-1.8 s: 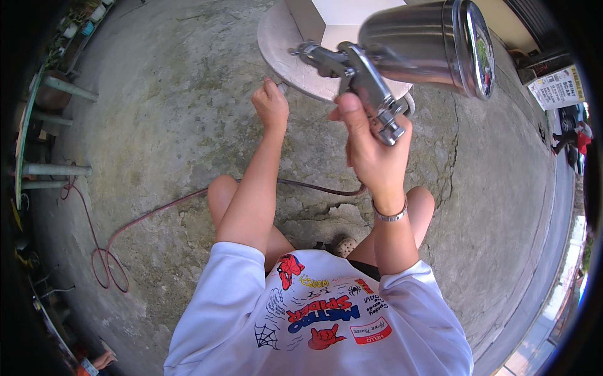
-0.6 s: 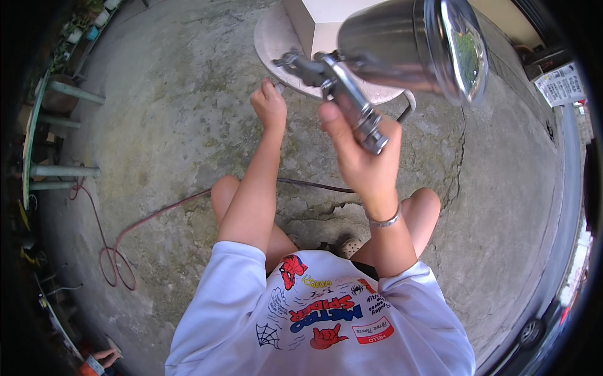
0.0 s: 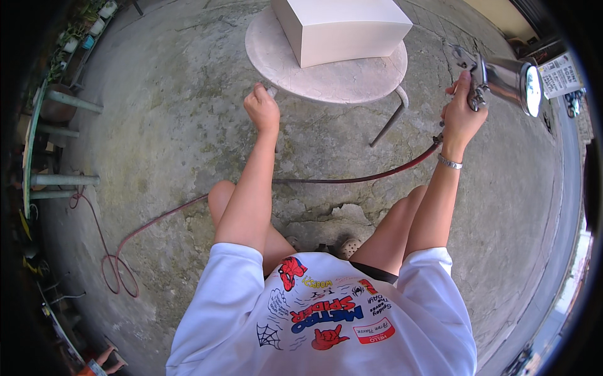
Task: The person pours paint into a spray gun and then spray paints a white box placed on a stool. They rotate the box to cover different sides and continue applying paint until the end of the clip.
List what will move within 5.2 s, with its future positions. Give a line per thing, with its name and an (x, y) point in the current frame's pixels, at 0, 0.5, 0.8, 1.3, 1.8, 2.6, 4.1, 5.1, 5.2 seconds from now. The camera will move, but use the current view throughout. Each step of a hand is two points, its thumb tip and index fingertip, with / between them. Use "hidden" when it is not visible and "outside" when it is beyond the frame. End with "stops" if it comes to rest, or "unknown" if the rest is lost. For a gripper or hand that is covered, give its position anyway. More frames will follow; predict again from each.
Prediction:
metal spray gun with paint cup: (490, 83) (399, 86) (382, 88) (484, 92) (398, 93) (470, 95) (460, 107) (467, 154) (465, 148)
red air hose: (292, 181) (286, 182) (288, 182) (293, 181) (291, 179) (289, 178) (289, 180) (274, 182) (273, 175)
round white stool: (327, 70) (315, 74) (317, 71) (330, 74) (321, 72) (329, 74) (329, 76) (324, 72) (325, 62)
white box: (341, 26) (341, 26) (341, 26) (341, 26) (341, 26) (341, 26) (337, 35) (293, 31) (293, 26)
left hand: (258, 82)/(267, 95) (257, 82)/(267, 95) (257, 83)/(265, 96) (257, 82)/(265, 94) (257, 82)/(265, 95) (256, 83)/(266, 96) (246, 81)/(260, 91) (258, 77)/(259, 75) (279, 74)/(276, 74)
right hand: (461, 72)/(449, 85) (352, 109)/(353, 115) (336, 120)/(343, 124) (451, 82)/(441, 93) (354, 115)/(358, 116) (440, 88)/(430, 99) (432, 105)/(425, 113) (451, 151)/(441, 150) (450, 149)/(441, 148)

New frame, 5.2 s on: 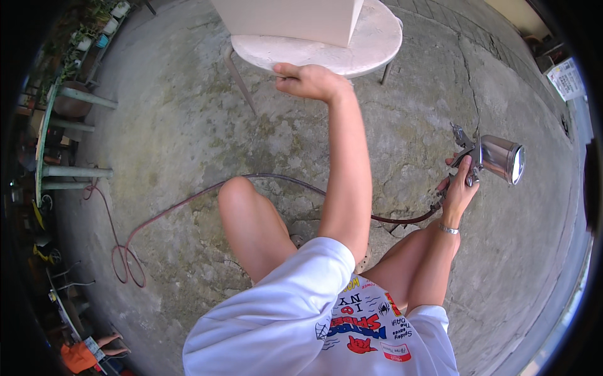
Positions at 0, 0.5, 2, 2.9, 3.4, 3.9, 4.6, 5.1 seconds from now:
metal spray gun with paint cup: (486, 156) (485, 155) (505, 182) hidden hidden hidden hidden hidden
red air hose: (275, 176) (266, 179) (176, 207) hidden (44, 266) (29, 251) (55, 172) (94, 161)
round white stool: (318, 53) (300, 8) stops
white box: (290, 17) outside stops
left hand: (278, 69)/(279, 69) (283, 89)/(284, 91) (184, 187)/(188, 192) (40, 239)/(78, 221) (98, 242)/(138, 262) (82, 225)/(90, 250) (91, 149)/(85, 168) (105, 162)/(100, 182)
right hand: (470, 156)/(459, 154) (467, 155)/(457, 154) (465, 196)/(455, 206) unknown

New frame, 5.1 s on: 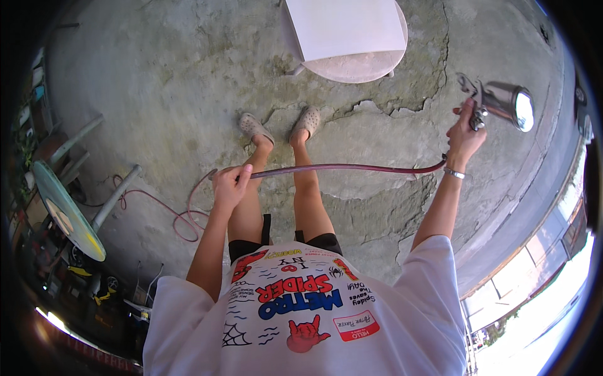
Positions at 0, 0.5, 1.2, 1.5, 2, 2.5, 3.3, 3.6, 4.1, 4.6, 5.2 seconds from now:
metal spray gun with paint cup: (492, 103) (409, 92) (366, 85) (420, 78) (477, 83) (427, 75) (368, 60) (430, 57) (474, 93) (356, 106) (433, 92)
red air hose: (292, 169) (254, 173) (242, 176) (266, 164) (295, 150) (274, 160) (244, 167) (267, 157) (283, 139) (238, 156) (275, 143)
left hand: (249, 165)/(243, 177) (198, 164)/(194, 180) (187, 165)/(183, 182) (206, 160)/(201, 176) (227, 153)/(221, 169) (211, 155)/(207, 172) (191, 158)/(188, 176) (212, 154)/(208, 171) (221, 150)/(216, 169) (181, 150)/(177, 171) (205, 148)/(198, 167)
right hand: (465, 99)/(456, 108) (377, 105)/(376, 116) (325, 111)/(332, 115) (388, 87)/(386, 102) (452, 78)/(443, 90) (397, 86)/(395, 101) (329, 86)/(338, 96) (402, 67)/(400, 88) (446, 83)/(435, 91) (320, 123)/(327, 124) (402, 92)/(398, 102)

